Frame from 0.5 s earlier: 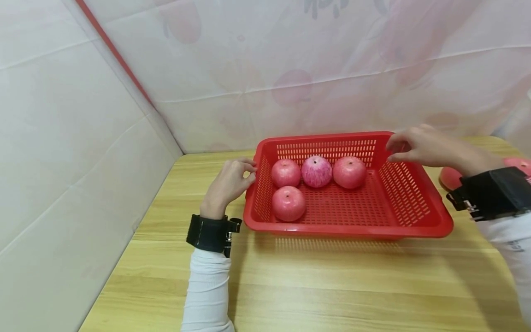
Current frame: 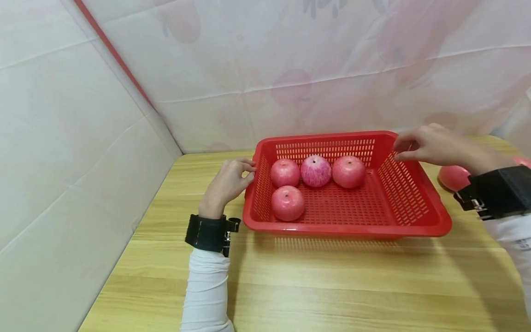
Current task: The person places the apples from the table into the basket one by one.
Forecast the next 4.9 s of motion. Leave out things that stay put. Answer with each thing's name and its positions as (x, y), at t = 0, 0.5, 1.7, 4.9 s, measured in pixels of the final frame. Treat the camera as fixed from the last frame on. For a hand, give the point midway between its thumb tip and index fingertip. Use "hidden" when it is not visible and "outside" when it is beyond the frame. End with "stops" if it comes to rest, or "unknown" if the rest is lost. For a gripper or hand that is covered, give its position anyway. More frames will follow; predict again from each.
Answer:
right hand: (401, 157) (408, 157) (432, 160) unknown

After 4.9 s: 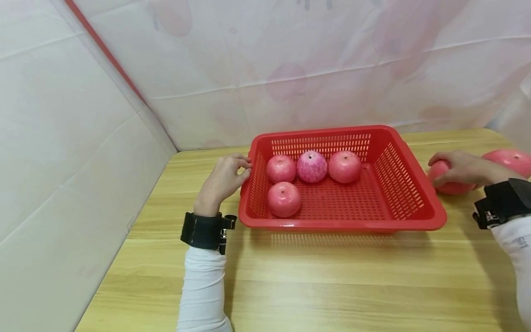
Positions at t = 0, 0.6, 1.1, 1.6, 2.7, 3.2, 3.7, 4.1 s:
pinkish-red apple: hidden hidden (449, 168) (448, 151) (440, 137) (434, 136) (427, 132) hidden

